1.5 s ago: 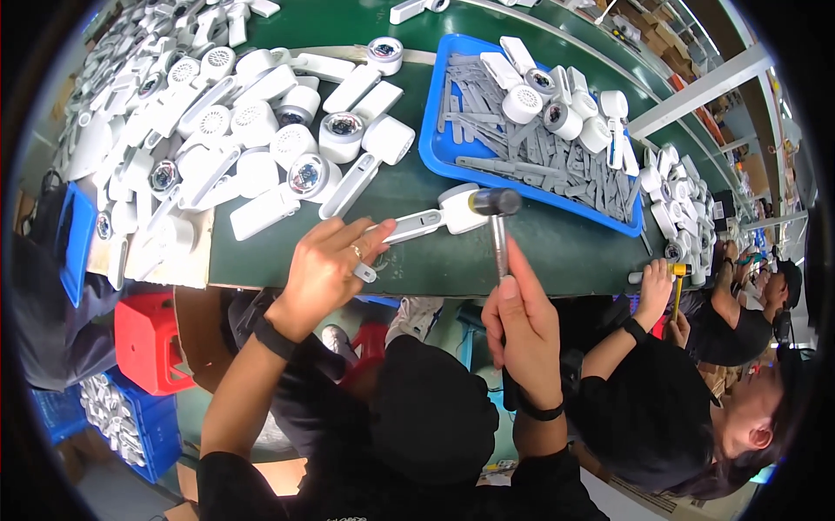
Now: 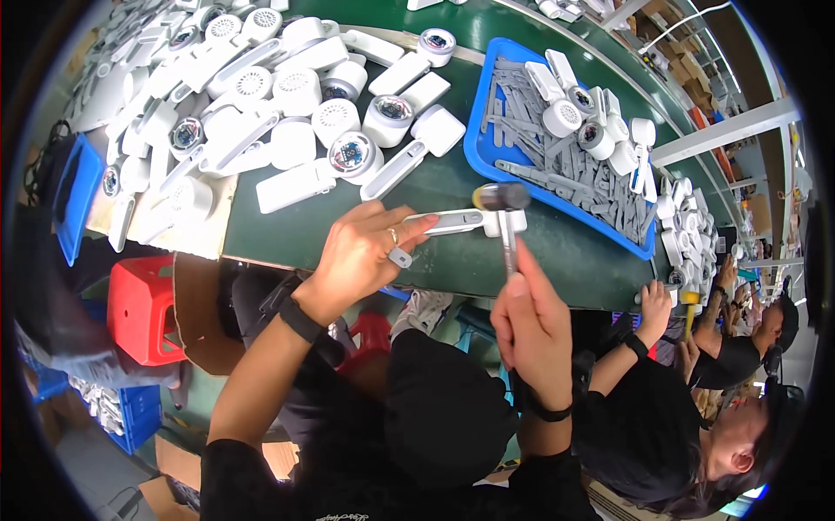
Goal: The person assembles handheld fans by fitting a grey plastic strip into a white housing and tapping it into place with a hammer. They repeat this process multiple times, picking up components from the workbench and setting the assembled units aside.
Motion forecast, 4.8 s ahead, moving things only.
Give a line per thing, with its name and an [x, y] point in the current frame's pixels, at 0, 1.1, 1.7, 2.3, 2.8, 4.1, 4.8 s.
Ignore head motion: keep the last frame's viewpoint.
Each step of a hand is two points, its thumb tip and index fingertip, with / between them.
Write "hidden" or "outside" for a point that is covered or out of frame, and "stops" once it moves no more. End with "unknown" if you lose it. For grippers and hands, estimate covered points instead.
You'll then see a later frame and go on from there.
hammer with black and yellow head: [510, 254] [547, 259] [523, 261] [491, 254] [522, 246] [586, 270] [587, 252]
grey plastic strip: [450, 223] [456, 220] [446, 220] [438, 220] [444, 180] stops
grey plastic strip: [398, 257] [394, 257] [402, 246] [409, 236] [410, 240] [549, 250] hidden
right hand: [499, 279]/[493, 237] [533, 282]/[529, 246] [521, 296]/[521, 247] [495, 286]/[492, 244] [509, 271]/[516, 231] [564, 269]/[551, 267] [571, 246]/[557, 233]

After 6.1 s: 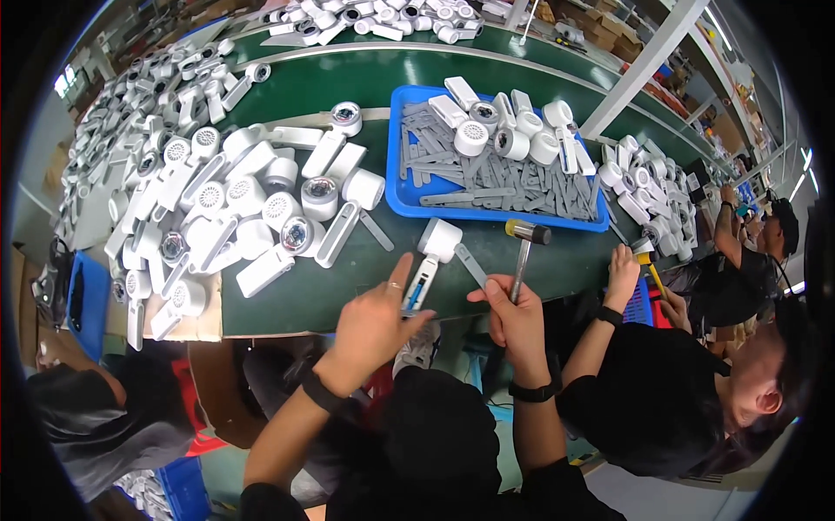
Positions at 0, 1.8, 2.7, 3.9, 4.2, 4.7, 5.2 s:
hammer with black and yellow head: [518, 274] [455, 281] [466, 262] [496, 302] [519, 309] [475, 297] [433, 295]
white handheld fan: [429, 264] [407, 276] [413, 275] [419, 272] [420, 273] [421, 270] [414, 267]
grey plastic strip: [472, 267] [427, 286] [433, 277] [442, 273] [426, 278] [399, 287] [391, 279]
grey plastic strip: hidden [388, 302] [397, 300] [402, 292] [390, 307] [369, 332] [373, 302]
left hand: [424, 318]/[404, 256] [408, 292]/[418, 270] [416, 290]/[429, 271] [418, 283]/[431, 270] [404, 311]/[417, 309] [395, 314]/[381, 282] [389, 292]/[380, 272]
right hand: [495, 282]/[485, 279] [447, 290]/[445, 285] [448, 269]/[438, 270] [502, 318]/[487, 295] [523, 323]/[506, 303] [489, 318]/[470, 293] [444, 313]/[430, 284]

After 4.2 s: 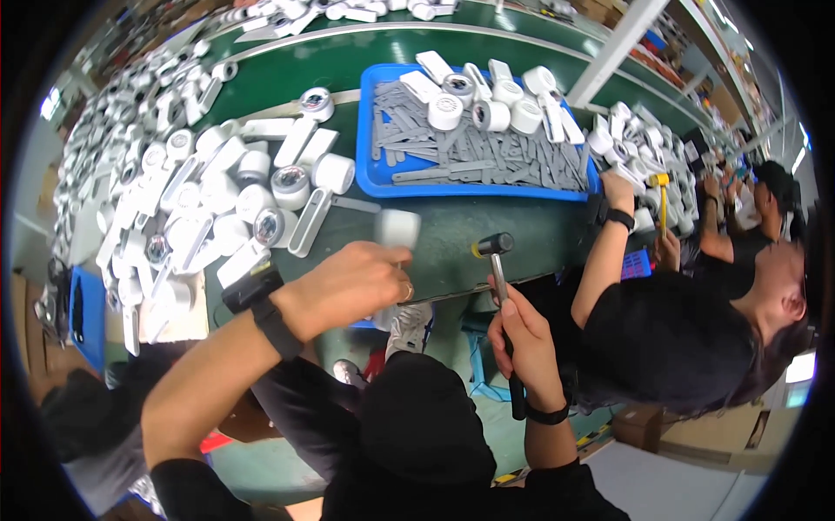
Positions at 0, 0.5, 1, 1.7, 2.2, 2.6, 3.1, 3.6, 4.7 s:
hammer with black and yellow head: [501, 287] [452, 276] [405, 276] [472, 275] [477, 250] [475, 252] [498, 223] [466, 222] [461, 228]
grey plastic strip: [401, 259] [373, 270] [367, 263] hidden hidden hidden hidden hidden hidden
grey plastic strip: [365, 292] [345, 319] [351, 287] [361, 279] [383, 315] [343, 309] [437, 238] [411, 243] [414, 247]
left hand: [380, 295]/[394, 292] [371, 298]/[353, 266] [366, 277]/[356, 256] [382, 273]/[365, 268] [409, 309]/[402, 303] [318, 275]/[368, 250] [384, 263]/[371, 218] [392, 262]/[385, 229] [389, 261]/[387, 239]
right hand: [506, 301]/[488, 280] [466, 297]/[447, 272] [416, 295]/[403, 266] [450, 292]/[446, 287] [460, 274]/[466, 252] [440, 276]/[438, 259] [469, 243]/[462, 236] [446, 239]/[436, 236] [442, 235]/[432, 246]

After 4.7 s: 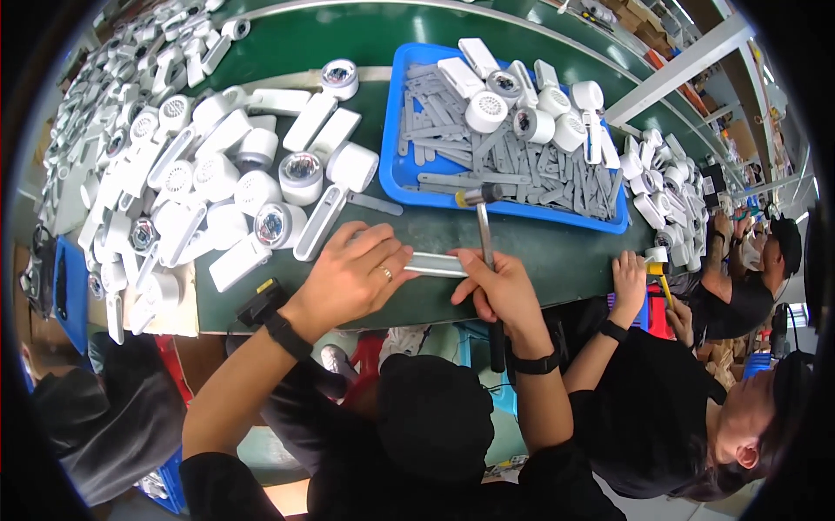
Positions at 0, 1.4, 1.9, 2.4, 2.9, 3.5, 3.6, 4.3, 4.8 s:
hammer with black and yellow head: [487, 247] [500, 310] [467, 303] [526, 279] [535, 243] [528, 256] [530, 262] [506, 243] [506, 241]
white handheld fan: [407, 262] [421, 264] [412, 262] [408, 263] [377, 197] [115, 96] hidden hidden hidden
grey plastic strip: [376, 204] [376, 204] [376, 204] [376, 204] [376, 204] [376, 204] [376, 204] [379, 205] [389, 223]
left hand: [407, 277]/[409, 254] [420, 276]/[432, 256] [416, 274]/[421, 190] [409, 273]/[425, 193] [360, 208]/[371, 154] [126, 100]/[123, 84] [127, 95]/[123, 78] [355, 216]/[359, 196] [389, 223]/[394, 213]
right hand: [466, 254]/[451, 260] [504, 321]/[481, 295] [471, 317]/[449, 293] [532, 286]/[501, 269] [535, 248]/[514, 232] [528, 265]/[510, 255] [529, 267]/[511, 258] [506, 254]/[488, 240] [506, 250]/[486, 238]

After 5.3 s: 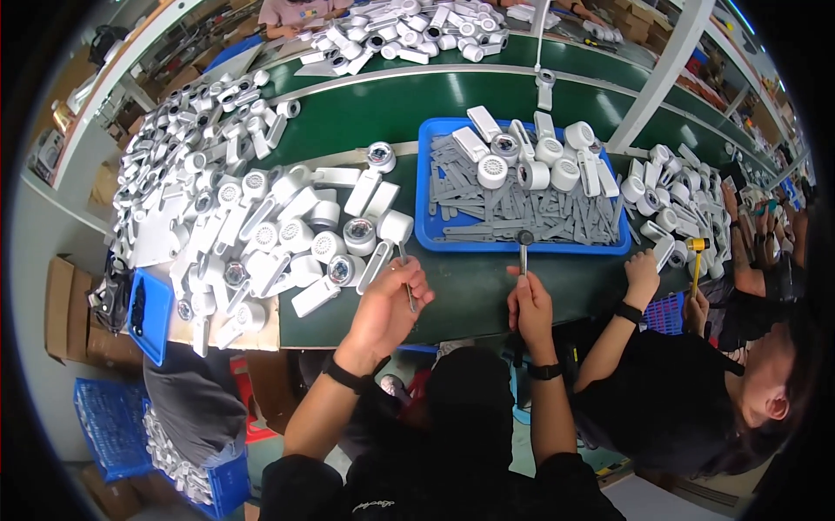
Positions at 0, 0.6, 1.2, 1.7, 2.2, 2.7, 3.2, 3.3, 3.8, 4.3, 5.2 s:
hammer with black and yellow head: [523, 268] [524, 271] [530, 266] [519, 274] [516, 285] [490, 287] [479, 284] [478, 283] [534, 284] [519, 284] [521, 282]
white handheld fan: [483, 159] [483, 159] [483, 159] [483, 159] [458, 159] [432, 306] [433, 296] [430, 296] [423, 296] stops
left hand: [407, 258]/[415, 270] [399, 281]/[418, 283] [391, 373]/[387, 369] [465, 223]/[456, 197] [463, 176]/[448, 149] [395, 287]/[410, 282] [425, 305]/[398, 269] [423, 305]/[396, 267] [431, 164]/[427, 150] [474, 204]/[471, 175] [453, 177]/[447, 174]
right hand: [521, 277]/[508, 271] [523, 278]/[509, 272] [526, 276]/[514, 269] [506, 288]/[505, 275] [501, 291]/[501, 278] [473, 304]/[477, 278] [465, 309]/[468, 282] [464, 309]/[466, 281] [515, 293]/[505, 285] [506, 297]/[496, 292] [506, 287]/[497, 285]

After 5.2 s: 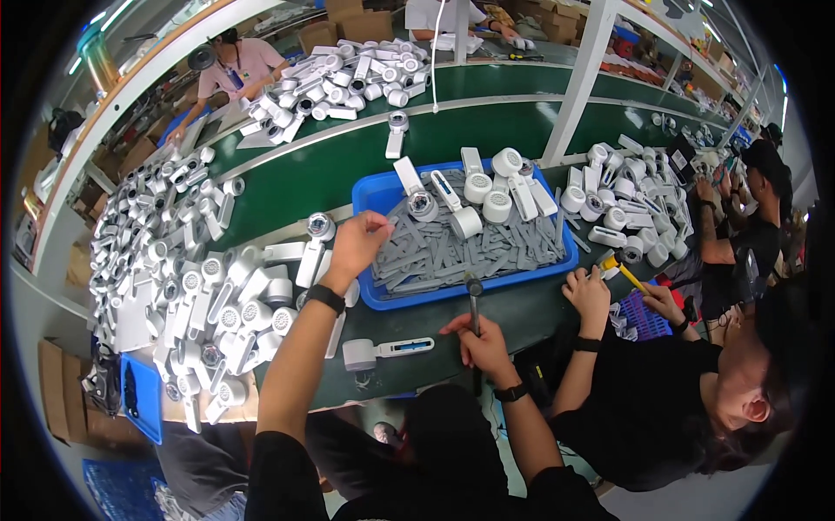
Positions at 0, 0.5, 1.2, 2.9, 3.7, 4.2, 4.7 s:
hammer with black and yellow head: [475, 319] [452, 318] [471, 332] [437, 331] [429, 334] [450, 329] [468, 344]
grey plastic strip: [389, 227] [420, 333] [430, 337] [408, 343] [407, 345] [410, 345] [417, 345]
left hand: [391, 233]/[386, 231] [416, 338]/[415, 323] [391, 354]/[378, 328] [394, 353]/[383, 336] [394, 356]/[387, 342] [395, 353]/[389, 338] [399, 353]/[410, 343]
right hand: [461, 327]/[452, 327] [438, 335]/[428, 333] [445, 340]/[444, 337] [423, 345]/[419, 338] [419, 346]/[421, 339] [427, 335]/[426, 338] [467, 345]/[460, 327]

